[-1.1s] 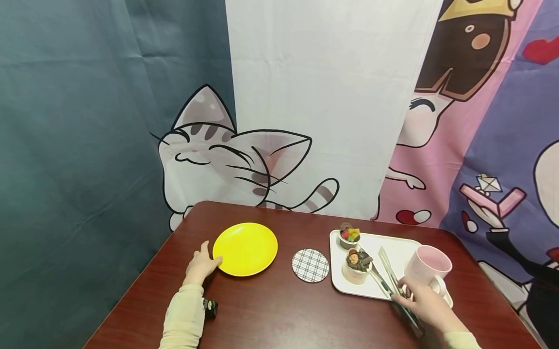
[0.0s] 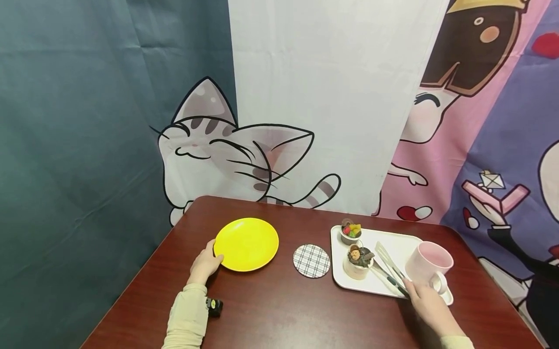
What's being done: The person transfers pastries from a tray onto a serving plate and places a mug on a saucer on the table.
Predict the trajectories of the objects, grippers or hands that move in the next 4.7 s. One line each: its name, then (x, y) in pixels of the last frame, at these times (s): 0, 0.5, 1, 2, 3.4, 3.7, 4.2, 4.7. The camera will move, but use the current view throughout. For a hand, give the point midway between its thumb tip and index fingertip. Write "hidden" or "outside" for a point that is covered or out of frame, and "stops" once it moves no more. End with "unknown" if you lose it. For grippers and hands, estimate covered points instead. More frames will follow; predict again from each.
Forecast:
metal serving tongs: (398, 279) (404, 279) (416, 288) (388, 275) (371, 272) stops
round cake with chocolate topping: (358, 261) (358, 261) (358, 261) (355, 259) (348, 256) stops
right hand: (407, 292) (424, 295) (436, 304) (400, 284) (379, 280) (379, 284) stops

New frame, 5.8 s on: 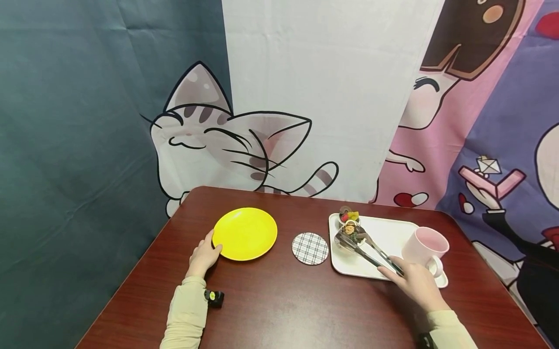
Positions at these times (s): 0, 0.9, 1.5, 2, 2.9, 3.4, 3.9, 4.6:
metal serving tongs: (376, 256) (352, 240) (333, 234) (319, 231) (289, 231) (271, 236) (263, 235) (259, 242)
round cake with chocolate topping: (350, 238) (329, 221) (311, 215) (298, 215) (270, 217) (251, 222) (242, 224) (233, 232)
right hand: (384, 266) (359, 250) (342, 242) (328, 241) (297, 240) (278, 243) (270, 242) (268, 252)

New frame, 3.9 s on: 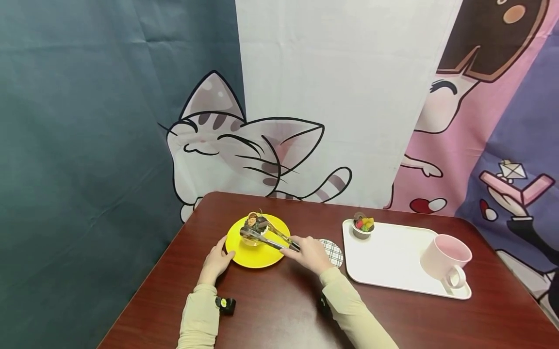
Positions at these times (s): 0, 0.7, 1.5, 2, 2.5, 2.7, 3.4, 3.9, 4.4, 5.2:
metal serving tongs: (276, 240) (272, 248) (295, 255) (313, 251) (337, 249) (344, 246) (374, 245) (395, 249) (396, 256) (393, 252)
round cake with chocolate topping: (255, 229) (246, 237) stops
right hand: (283, 247) (281, 258) (300, 265) (321, 261) (345, 260) (351, 257) (378, 254) (405, 254) (406, 261) (400, 257)

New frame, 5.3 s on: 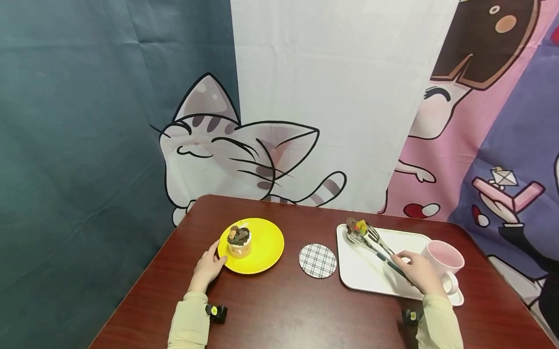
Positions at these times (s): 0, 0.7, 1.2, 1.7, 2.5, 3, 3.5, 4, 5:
metal serving tongs: (385, 256) (378, 250) (368, 245) (368, 244) (371, 243) (367, 242) (352, 239) (339, 234) (308, 238)
small fruit-topped cupcake: (357, 230) (354, 229) (348, 228) (348, 227) (351, 225) (346, 223) (332, 220) (319, 217) (287, 221)
right hand: (392, 260) (385, 253) (374, 252) (372, 254) (376, 253) (370, 251) (357, 247) (344, 242) (312, 245)

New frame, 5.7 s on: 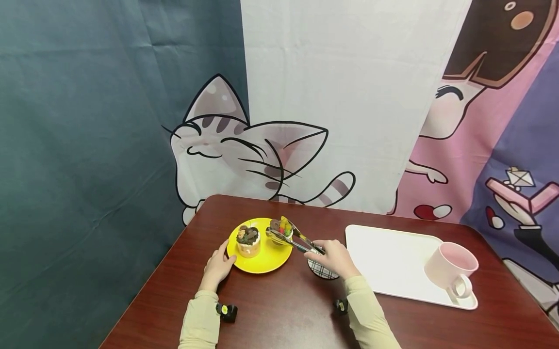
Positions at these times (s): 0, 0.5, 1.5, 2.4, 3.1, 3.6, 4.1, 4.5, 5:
metal serving tongs: (302, 245) (296, 249) (302, 253) (325, 250) (368, 254) (390, 256) (401, 268) (406, 274) (409, 281)
right hand: (307, 251) (301, 255) (308, 261) (332, 261) (372, 263) (396, 269) (408, 280) (413, 287) (415, 293)

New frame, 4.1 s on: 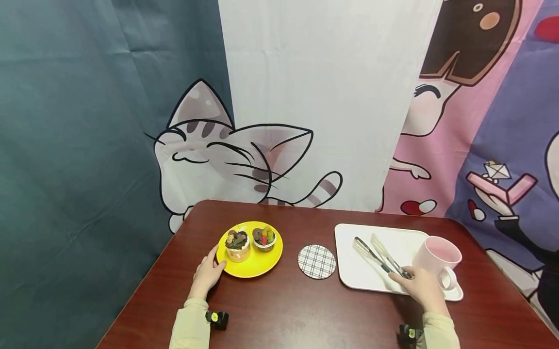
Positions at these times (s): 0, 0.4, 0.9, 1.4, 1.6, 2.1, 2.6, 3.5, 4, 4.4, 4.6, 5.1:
metal serving tongs: (389, 265) (394, 269) (397, 277) (401, 281) stops
pink mug: (438, 259) (438, 259) (438, 259) (438, 259) (438, 259) (437, 259) (436, 260) (435, 259) (435, 254) (423, 249) (416, 247) (401, 242)
right hand: (396, 275) (401, 283) (403, 288) (433, 263) (455, 262) (454, 273) (444, 276) (445, 271) (448, 266) (438, 262) (431, 261) (418, 255)

